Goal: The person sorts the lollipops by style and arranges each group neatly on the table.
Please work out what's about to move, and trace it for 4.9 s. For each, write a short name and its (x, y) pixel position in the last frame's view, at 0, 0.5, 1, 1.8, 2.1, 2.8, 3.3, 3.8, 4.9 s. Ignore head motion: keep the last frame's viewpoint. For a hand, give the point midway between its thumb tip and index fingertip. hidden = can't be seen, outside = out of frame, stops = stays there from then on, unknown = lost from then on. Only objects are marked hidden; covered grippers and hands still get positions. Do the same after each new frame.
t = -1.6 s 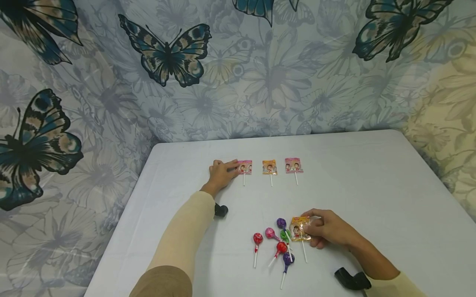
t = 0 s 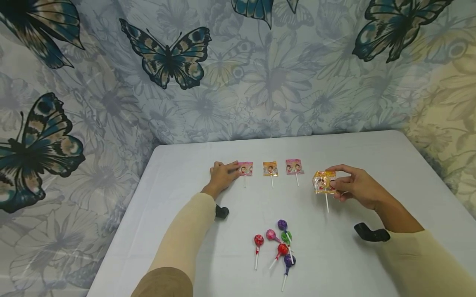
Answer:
flat lollipop in orange wrapper: (324, 183) (323, 168) (321, 163) (319, 165) stops
right hand: (334, 179) (332, 163) (331, 158) (328, 159) (328, 160) (330, 158) (332, 159) stops

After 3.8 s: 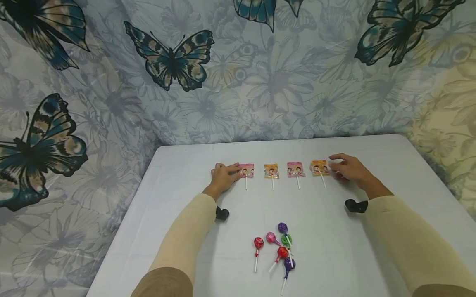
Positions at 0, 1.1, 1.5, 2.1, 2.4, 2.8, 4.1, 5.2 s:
left hand: (248, 170) (246, 169) (244, 171) (244, 177) (248, 185) (255, 198) (268, 235) (267, 244)
right hand: (337, 162) (336, 163) (340, 162) (338, 168) (331, 176) (318, 189) (286, 226) (286, 227)

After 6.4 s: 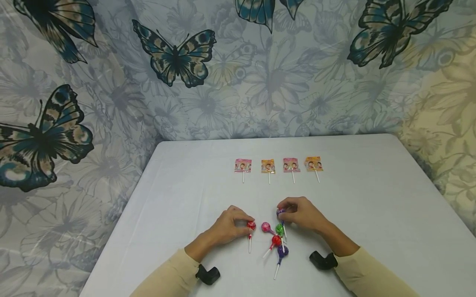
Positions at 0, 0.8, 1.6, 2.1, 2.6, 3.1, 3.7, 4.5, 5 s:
red round lollipop: (251, 229) (242, 212) (236, 195) (234, 191) stops
purple round lollipop: (281, 214) (282, 214) (282, 214) (281, 215) (281, 214) (280, 213) (279, 204) (262, 188) (253, 188)
left hand: (260, 228) (249, 210) (244, 193) (242, 189) stops
right hand: (285, 214) (286, 214) (286, 213) (286, 214) (286, 214) (285, 213) (285, 203) (268, 187) (259, 187)

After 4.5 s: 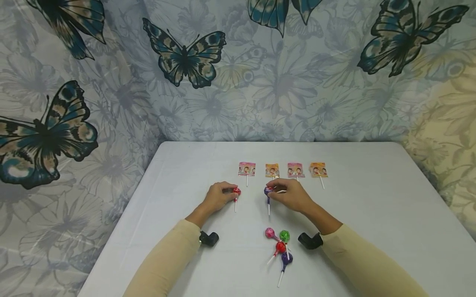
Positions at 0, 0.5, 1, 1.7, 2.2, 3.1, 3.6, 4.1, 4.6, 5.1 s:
purple round lollipop: (268, 193) (258, 193) (254, 194) stops
right hand: (274, 192) (264, 191) (259, 193) (259, 193) (260, 193) (261, 192) (266, 191) (270, 209) (273, 229) (274, 232)

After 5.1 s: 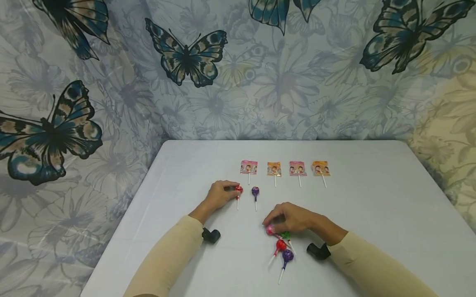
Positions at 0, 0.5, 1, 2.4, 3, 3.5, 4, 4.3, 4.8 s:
pink round lollipop: (271, 230) (271, 219) (274, 213) (276, 192) stops
right hand: (274, 230) (273, 219) (276, 214) (281, 191) stops

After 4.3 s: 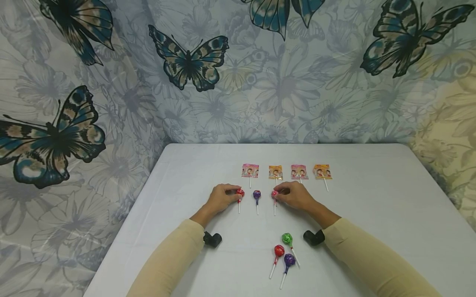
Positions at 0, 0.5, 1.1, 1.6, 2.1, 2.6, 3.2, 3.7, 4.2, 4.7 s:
right hand: (282, 194) (281, 195) (279, 195) (280, 195) (285, 195) (289, 201) (292, 216) (293, 229) (293, 237) (294, 238)

